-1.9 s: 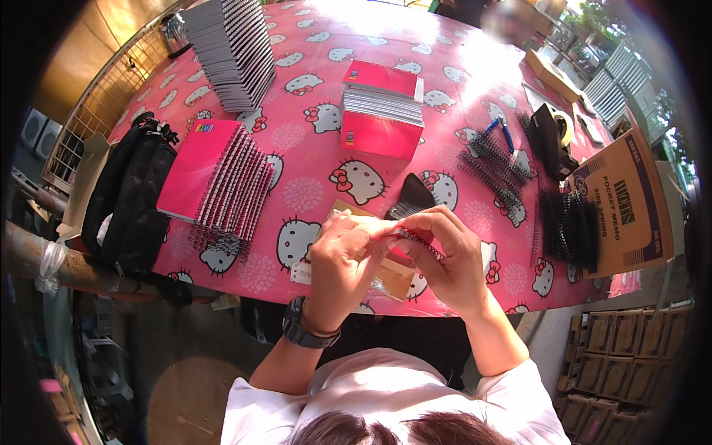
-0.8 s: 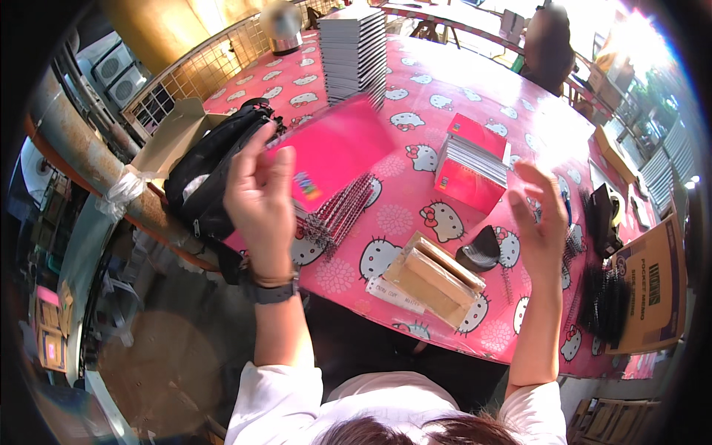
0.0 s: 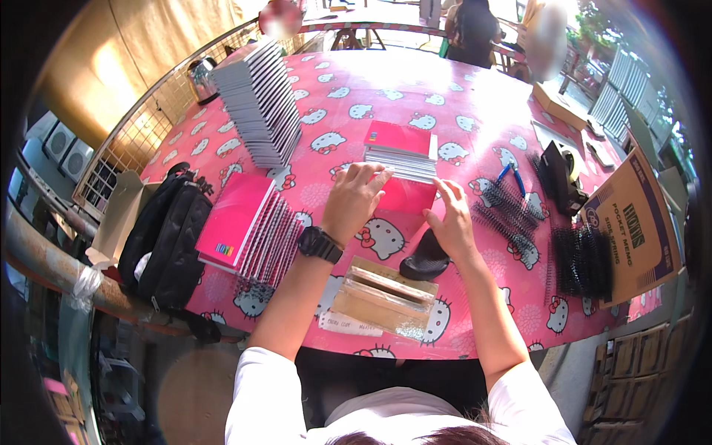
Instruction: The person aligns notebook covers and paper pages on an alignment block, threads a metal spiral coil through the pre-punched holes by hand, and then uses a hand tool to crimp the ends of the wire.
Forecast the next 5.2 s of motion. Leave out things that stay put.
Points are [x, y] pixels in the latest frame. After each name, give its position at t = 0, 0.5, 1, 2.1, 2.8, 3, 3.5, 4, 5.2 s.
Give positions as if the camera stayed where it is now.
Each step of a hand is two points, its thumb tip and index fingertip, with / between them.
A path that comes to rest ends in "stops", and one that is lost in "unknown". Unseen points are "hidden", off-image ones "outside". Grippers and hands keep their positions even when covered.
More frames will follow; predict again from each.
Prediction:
pink spiral notebook: [399, 194] [399, 194] [399, 194] [410, 196] [403, 288] [414, 295] [394, 288] stops
black spiral coil: hidden hidden hidden hidden hidden hidden [469, 270] [455, 262] [474, 341]
left hand: [383, 194]/[393, 171] [389, 193]/[396, 181] [390, 192]/[396, 183] [391, 194]/[399, 182] [382, 279]/[387, 268] [384, 289]/[392, 275] [376, 280]/[357, 252] [372, 279]/[361, 255] [466, 391]/[469, 387]
right hand: [429, 213]/[439, 178] [433, 218]/[436, 192] [430, 223]/[435, 187] [429, 211]/[434, 192] [439, 300]/[437, 283] [445, 306]/[442, 290] [462, 249]/[476, 215] [443, 215]/[453, 216] [482, 271]/[476, 264]

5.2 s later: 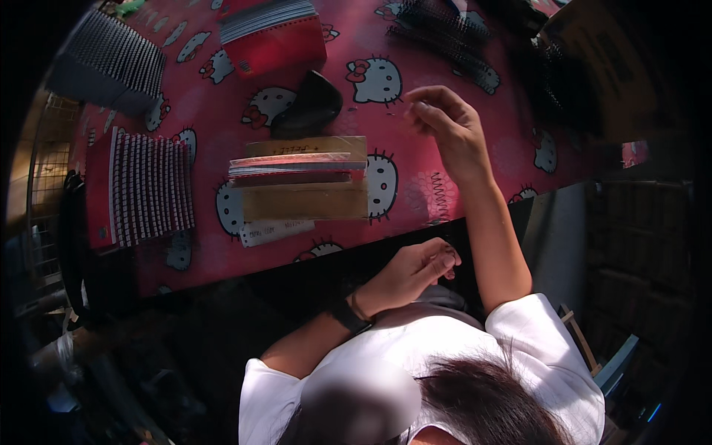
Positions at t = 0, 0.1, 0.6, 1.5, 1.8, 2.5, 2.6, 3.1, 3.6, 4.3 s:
pink spiral notebook: [297, 168] [297, 168] [297, 168] [297, 168] [298, 164] [299, 154] [297, 154] [301, 163] [298, 173] [309, 184]
black spiral coil: [439, 200] [464, 227] hidden hidden hidden hidden hidden hidden hidden hidden
black spiral coil: hidden hidden hidden hidden [439, 39] [405, 133] [401, 128] [409, 151] [402, 166] [423, 208]
left hand: [452, 268]/[454, 259] [450, 268]/[455, 254] [363, 227]/[374, 210] [397, 281]/[406, 266] [346, 181]/[346, 153] [349, 152]/[344, 136] [349, 153]/[343, 136] [350, 169]/[348, 158] [357, 181]/[355, 160] [380, 199]/[375, 183]
right hand: [418, 102]/[406, 96] [427, 118]/[414, 117] [410, 134]/[395, 128] [442, 119]/[434, 109] [409, 49]/[407, 40] [401, 143]/[387, 126] [401, 144]/[387, 128] [399, 161]/[385, 151] [404, 173]/[377, 133] [308, 134]/[309, 84]

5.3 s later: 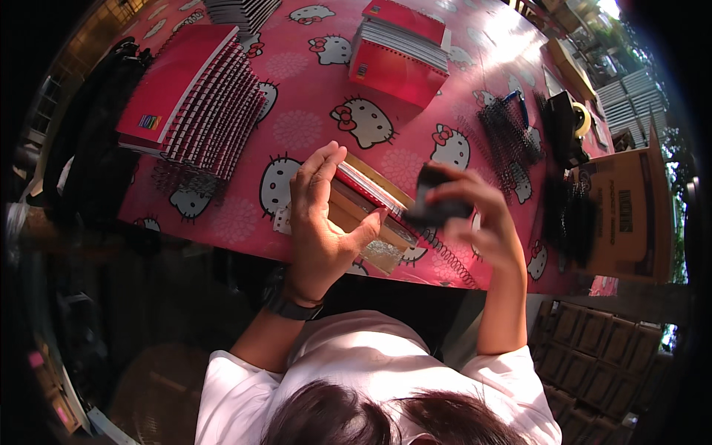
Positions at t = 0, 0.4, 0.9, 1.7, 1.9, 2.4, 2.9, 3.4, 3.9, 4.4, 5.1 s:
pink spiral notebook: [376, 197] [374, 192] [379, 200] [389, 205] [392, 208] [400, 213] [407, 217] [418, 171] [167, 82] stops
black curved rubber tool: [439, 198] [413, 191] [401, 155] [433, 158] stops
black spiral coil: [443, 250] [436, 238] [411, 215] [416, 219] [415, 206] [424, 212] [423, 218] [422, 154] [193, 89] stops
left hand: [369, 211]/[341, 148] [384, 211]/[344, 148] [368, 207]/[342, 150] [402, 218]/[410, 200] [408, 212]/[411, 195] [418, 216]/[428, 202] [422, 221]/[430, 214] [404, 188]/[372, 102] [117, 95]/[125, 89] [150, 172]/[135, 149] [386, 74]/[398, 62]
right hand: [441, 247]/[432, 197] [432, 231]/[417, 189] [401, 191]/[401, 157] [405, 233]/[417, 187] [424, 230]/[436, 189] [429, 228]/[442, 203] [428, 234]/[447, 215] [468, 149]/[462, 126] [227, 33]/[230, 18] [343, 45]/[342, 35] [425, 102]/[433, 90]

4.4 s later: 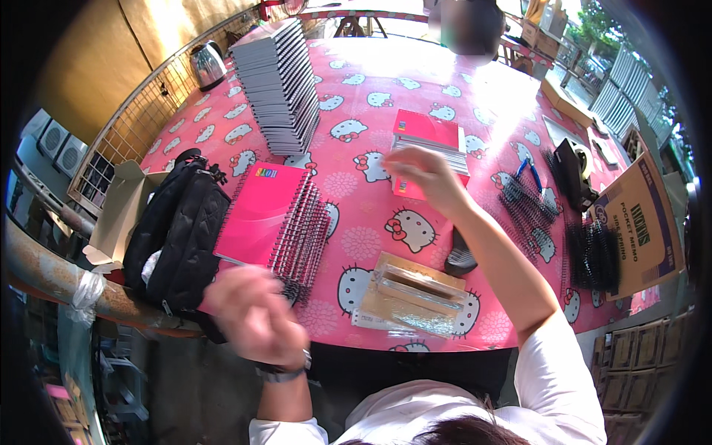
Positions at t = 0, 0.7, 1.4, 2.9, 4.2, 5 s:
pink spiral notebook: [428, 181] [426, 190] [428, 184] [442, 289] [418, 289] [426, 290]
black spiral coil: hidden hidden hidden hidden [527, 235] [490, 301]
left hand: [272, 288]/[259, 270] [418, 182]/[425, 171] [419, 183]/[426, 175] [406, 278]/[404, 265] [382, 266]/[373, 241] [444, 301]/[451, 293]
right hand: [384, 171]/[379, 158] [452, 200]/[456, 187] [449, 205]/[456, 187] [465, 311]/[472, 298] [521, 212]/[515, 193] [492, 306]/[485, 297]

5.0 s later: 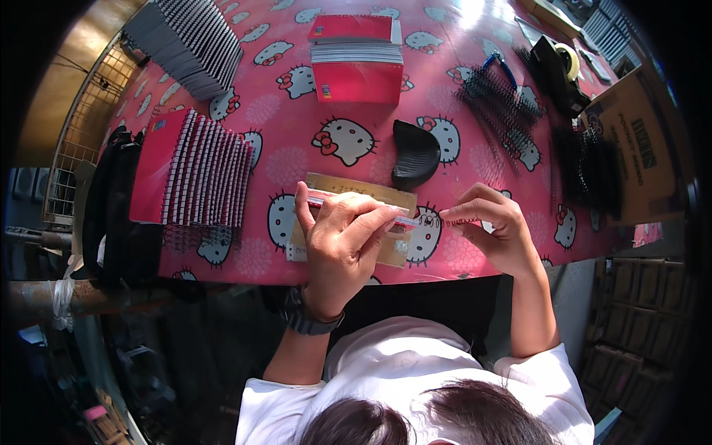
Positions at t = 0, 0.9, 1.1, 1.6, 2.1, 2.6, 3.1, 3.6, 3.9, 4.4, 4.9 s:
black curved rubber tool: [415, 154] [411, 157] [412, 159] [431, 231] [427, 228] [439, 184] [426, 219] [420, 184] [402, 206] [400, 169] [378, 156]
black spiral coil: [454, 220] [452, 252] [446, 245] [447, 247] [448, 250] [448, 252] [460, 255] [441, 237] [439, 237] [409, 215] [375, 203]
brown cardboard alignment block: [354, 220] [353, 225] [349, 226] [356, 230] [358, 224] [356, 223] [354, 228] [366, 224] [373, 219] [385, 214] [385, 216]
left hand: [388, 223]/[395, 212] [415, 251]/[413, 224] [410, 241]/[407, 226] [373, 228]/[352, 176] [339, 219]/[303, 176] [386, 229]/[390, 212] [372, 230]/[375, 207] [326, 209]/[303, 177] stops
right hand: [458, 226]/[444, 215] [411, 192]/[397, 143] [414, 197]/[403, 147] [464, 250]/[425, 208] [446, 248]/[416, 201] [459, 202]/[429, 178] [450, 250]/[411, 198] [405, 226]/[397, 178] [390, 237]/[373, 181] [394, 194]/[386, 174] [360, 193]/[358, 165]

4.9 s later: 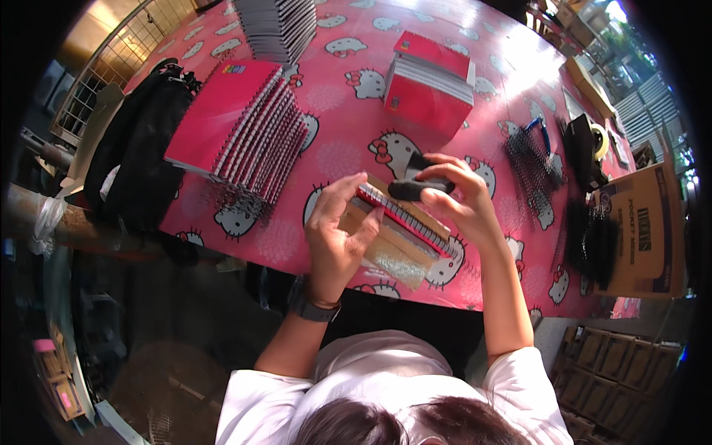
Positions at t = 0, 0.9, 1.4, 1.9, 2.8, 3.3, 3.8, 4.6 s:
pink spiral notebook: [404, 219] [423, 228] [431, 231] [211, 107] [205, 116] stops
black spiral coil: [414, 221] [441, 230] [438, 227] [185, 100] [182, 106] stops
brown cardboard alignment block: [395, 235] [372, 222] stops
left hand: [378, 210]/[363, 174] [443, 240]/[448, 227] [440, 233]/[447, 208] [176, 132]/[166, 121] [421, 110]/[435, 89] [417, 108]/[432, 91] stops
right hand: [420, 209]/[416, 183] [442, 245]/[460, 227] [446, 237]/[454, 221] [437, 218]/[451, 173] [477, 185]/[475, 177] [476, 188]/[475, 182] [469, 192]/[468, 187] [467, 192]/[466, 186]

